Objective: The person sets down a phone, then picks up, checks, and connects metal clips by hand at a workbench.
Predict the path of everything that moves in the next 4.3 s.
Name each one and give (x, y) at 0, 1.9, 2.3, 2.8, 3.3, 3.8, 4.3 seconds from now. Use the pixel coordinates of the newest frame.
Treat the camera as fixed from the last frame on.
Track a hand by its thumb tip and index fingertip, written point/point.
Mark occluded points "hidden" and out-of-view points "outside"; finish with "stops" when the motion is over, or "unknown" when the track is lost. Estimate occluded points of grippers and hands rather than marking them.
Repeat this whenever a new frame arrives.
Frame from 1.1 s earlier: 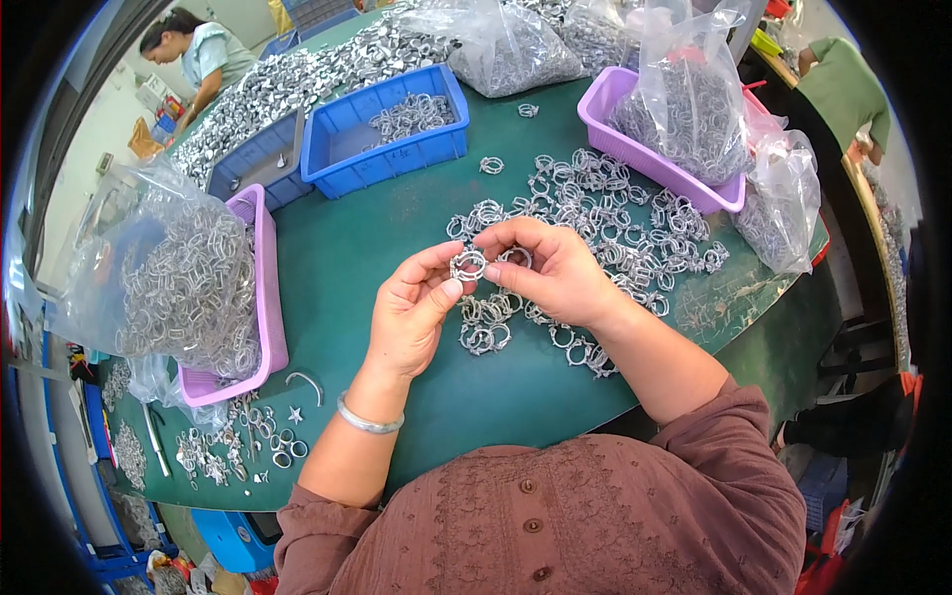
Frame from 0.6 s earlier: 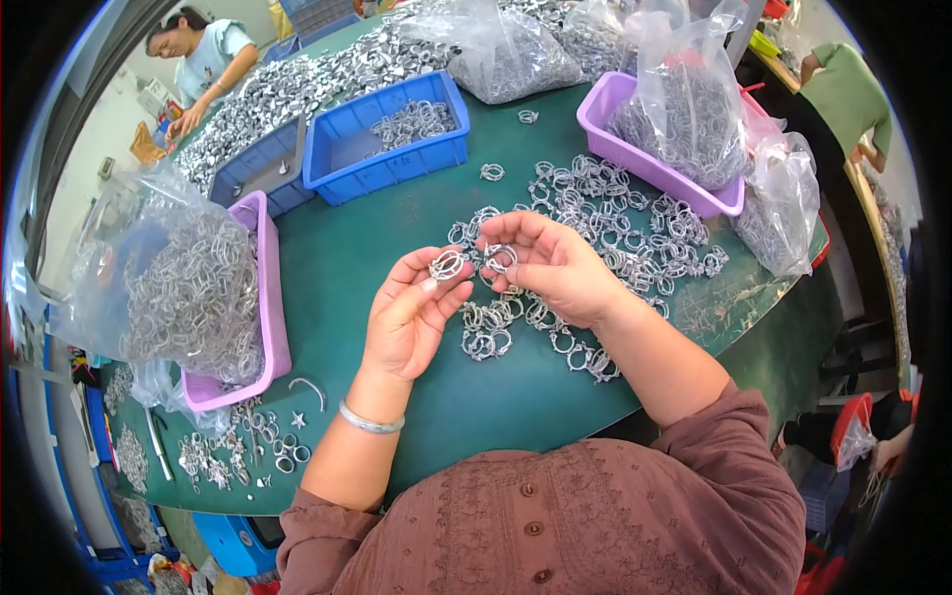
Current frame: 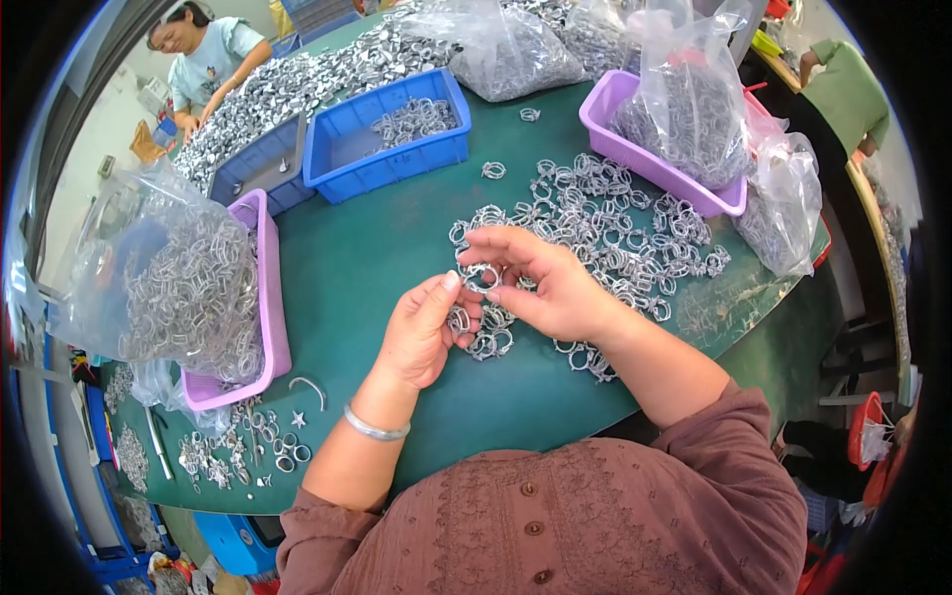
silver metal ring clip: (458, 318) (458, 313) (427, 297) (428, 312) (430, 318) (433, 324) (436, 331)
silver metal ring clip: (479, 277) (471, 274) (423, 279) (429, 301) (444, 305) (469, 334) hidden
silver metal ring clip: hidden hidden hidden (495, 284) (484, 280) (481, 281) (469, 286)
left hand: (447, 273)/(472, 294) (459, 288)/(465, 256) (398, 272)/(424, 245) (425, 267)/(441, 264) (474, 299)/(476, 292) (501, 347)/(499, 328) (454, 283)/(463, 292)
right hand: (497, 290)/(473, 237) (493, 281)/(483, 236) (495, 312)/(482, 294) (494, 299)/(478, 270) (490, 294)/(476, 240) (495, 292)/(471, 232) (487, 294)/(466, 225)

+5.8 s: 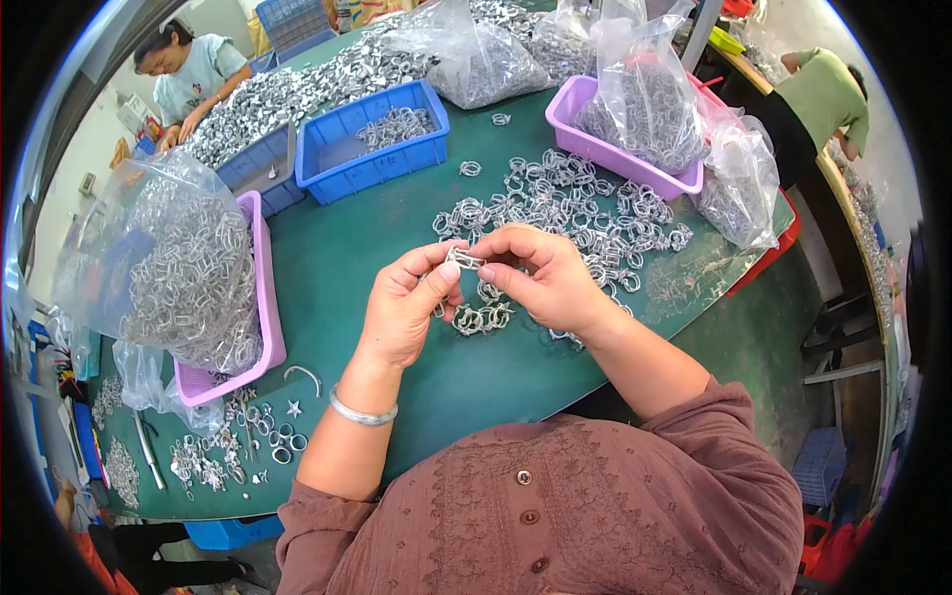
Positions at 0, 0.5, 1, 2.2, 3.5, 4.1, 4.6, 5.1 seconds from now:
silver metal ring clip: (439, 309) (436, 299) (433, 290) (438, 290) (426, 292) (426, 313) (435, 324) (436, 328)
silver metal ring clip: (464, 260) (468, 263) (437, 246) (444, 278) (435, 281) (431, 300) (443, 307) (443, 306)
left hand: (451, 265)/(463, 247) (456, 284)/(461, 238) (419, 256)/(439, 232) (463, 288)/(447, 227) (470, 282)/(461, 248) (423, 251)/(445, 260) (450, 259)/(466, 281) (440, 255)/(462, 282)
right hand: (487, 271)/(475, 251) (495, 274)/(486, 227) (494, 259)/(485, 220) (502, 275)/(500, 247) (496, 244)/(485, 256) (500, 252)/(491, 259) (487, 269)/(482, 248) (492, 268)/(485, 249)

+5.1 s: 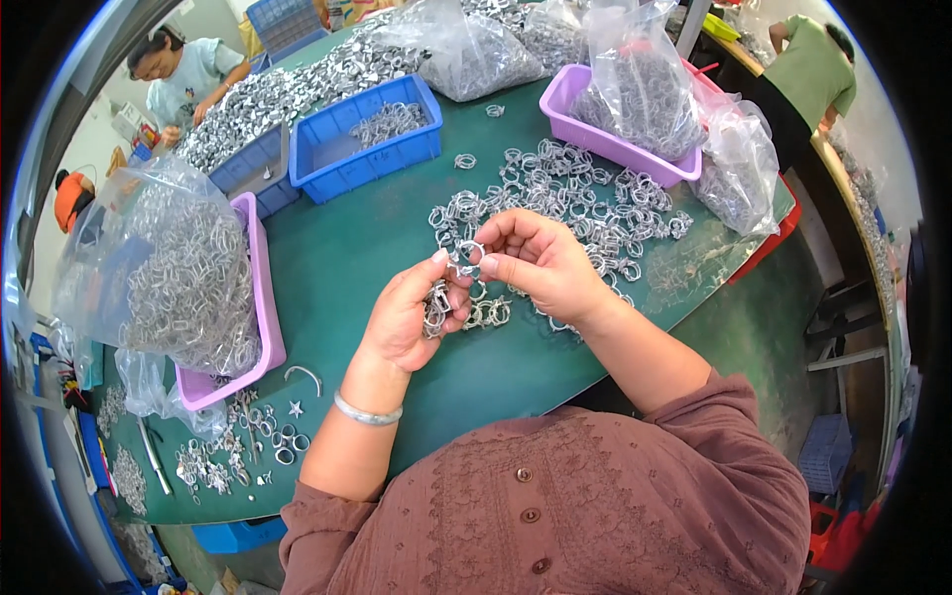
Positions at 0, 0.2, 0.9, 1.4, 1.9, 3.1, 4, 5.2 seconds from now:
silver metal ring clip: (433, 323) (433, 321) (429, 312) (410, 305) (407, 296) (434, 323) (415, 309) (410, 305)
silver metal ring clip: (439, 300) (441, 300) (436, 299) (412, 288) (402, 284) (443, 306) (415, 296) (413, 293)
silver metal ring clip: (467, 257) (470, 262) (459, 267) (426, 256) (418, 264) (462, 270) (434, 278) (427, 278)
left hand: (435, 249)/(458, 276) (440, 254)/(459, 274) (437, 269)/(448, 243) (401, 250)/(428, 232) (389, 244)/(419, 233) (442, 273)/(467, 245) (419, 260)/(444, 247) (416, 259)/(435, 247)
right hand: (487, 261)/(479, 242) (489, 262)/(479, 244) (496, 263)/(490, 251) (498, 272)/(487, 260) (497, 277)/(484, 272) (475, 288)/(481, 264) (743, 96)/(746, 97) (788, 137)/(786, 142)

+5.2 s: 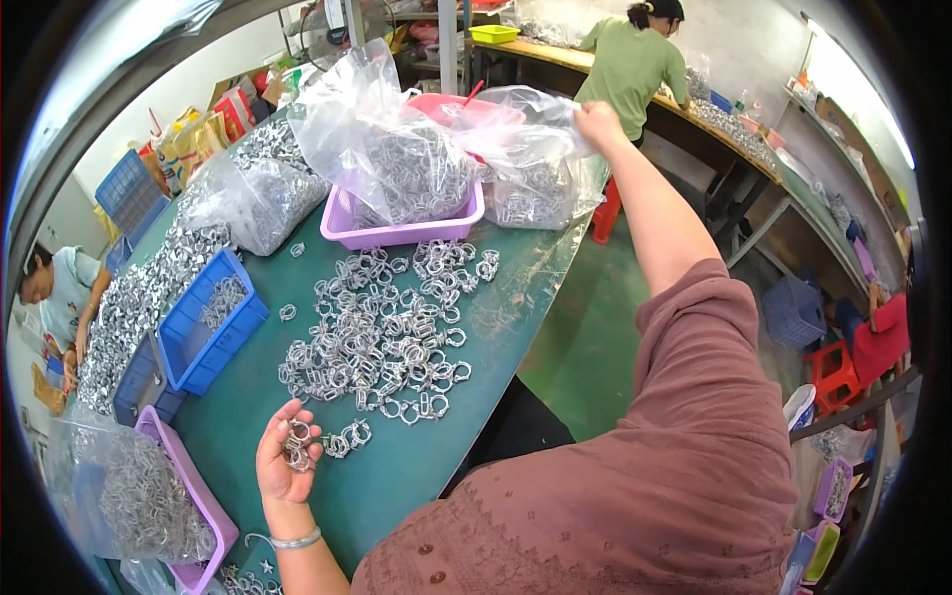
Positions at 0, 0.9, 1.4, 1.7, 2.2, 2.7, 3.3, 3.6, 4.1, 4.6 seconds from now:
silver metal ring clip: (297, 458) (302, 460) (300, 462) (298, 459) (301, 458) (300, 457) (313, 482) (316, 491) (314, 493) (328, 491)
silver metal ring clip: (295, 448) (297, 451) (295, 453) (293, 449) (296, 448) (296, 445) (299, 470) (304, 481) (301, 478) (324, 480)
silver metal ring clip: (299, 431) (303, 433) (300, 435) (297, 431) (302, 429) (302, 428) (308, 449) (309, 458) (308, 449) (308, 442)
clear plastic bag of metal parts: (533, 168) (537, 173) (526, 168) (532, 169) (541, 165) (533, 167) (502, 183) stops
left hand: (282, 421)/(293, 403) (286, 422)/(295, 405) (282, 424)/(294, 406) (280, 421)/(290, 404) (286, 420)/(297, 401) (282, 418)/(295, 399) (276, 444)/(304, 416) (276, 455)/(294, 417) (276, 455)/(298, 423) (306, 454)/(317, 440)
right hand: (571, 110)/(573, 114) (578, 184)/(568, 138) (492, 190)/(506, 168) (494, 160)/(481, 147) (588, 153)/(600, 133) (549, 115)/(537, 108) (339, 384)/(328, 374) (326, 470)/(292, 445) (322, 457)/(295, 437) (318, 452)/(295, 431)

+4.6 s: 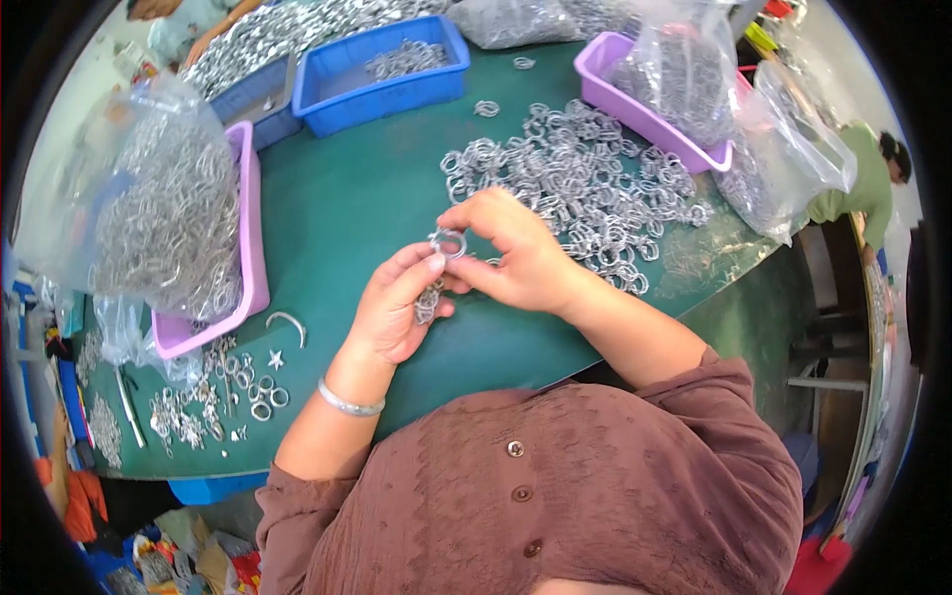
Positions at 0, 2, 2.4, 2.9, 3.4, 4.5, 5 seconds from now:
silver metal ring clip: (425, 309) (416, 308) (417, 309) (410, 304) (400, 296) stops
silver metal ring clip: (430, 295) (460, 286) (457, 288) (454, 286) (444, 266) (434, 261) (426, 283)
silver metal ring clip: (448, 244) (439, 257) (442, 251) (441, 248) (418, 231) (412, 229) (409, 227)
left hand: (434, 255)/(451, 248) (423, 260)/(456, 237) (432, 266)/(458, 235) (409, 246)/(452, 230) (370, 231)/(425, 208) (354, 230)/(418, 203) (350, 229)/(413, 203)
right hand: (455, 261)/(450, 223) (460, 262)/(436, 237) (462, 257)/(439, 229) (462, 247)/(437, 217) (460, 288)/(454, 244) (455, 274)/(445, 247) (446, 288)/(434, 272)

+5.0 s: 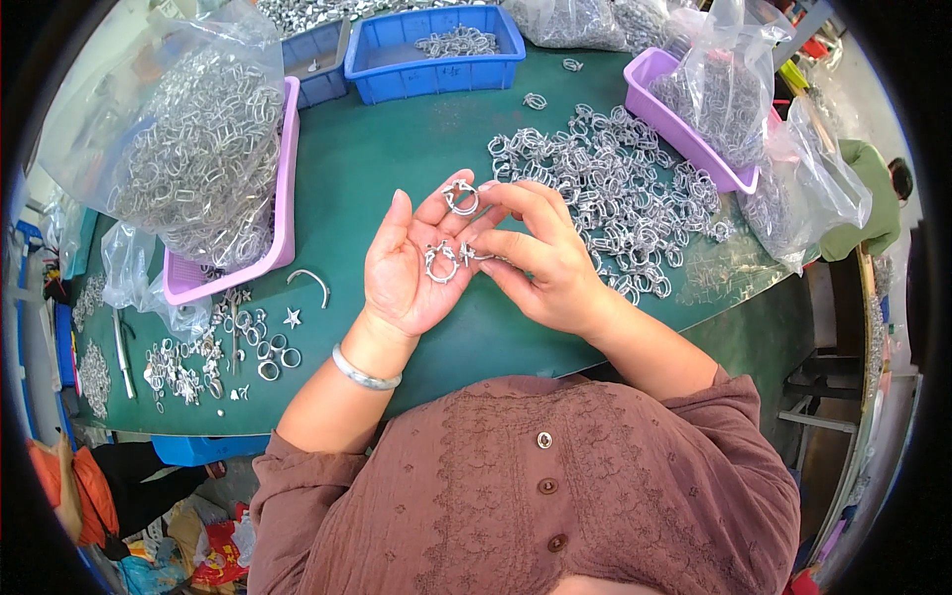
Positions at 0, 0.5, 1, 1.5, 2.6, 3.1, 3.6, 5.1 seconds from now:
silver metal ring clip: (440, 263) (439, 259) (434, 261) (438, 263) (437, 263) (438, 259) (321, 237) hidden
silver metal ring clip: (473, 254) (467, 251) (460, 243) (471, 252) (480, 235) hidden hidden hidden
silver metal ring clip: (461, 198) (454, 201) (446, 192) (450, 207) (443, 224) (444, 228) (326, 171) hidden
left hand: (400, 190)/(468, 175) (399, 192)/(461, 181) (398, 193)/(458, 180) (397, 195)/(459, 182) (423, 203)/(462, 183) (426, 198)/(465, 195) (289, 139)/(371, 112) (320, 202)/(356, 150)
right hand: (490, 263)/(484, 243) (478, 269)/(478, 247) (453, 275)/(448, 262) (497, 260)/(490, 234) (498, 251)/(500, 216) (524, 296)/(517, 260) (497, 573)/outside (379, 216)/(380, 207)

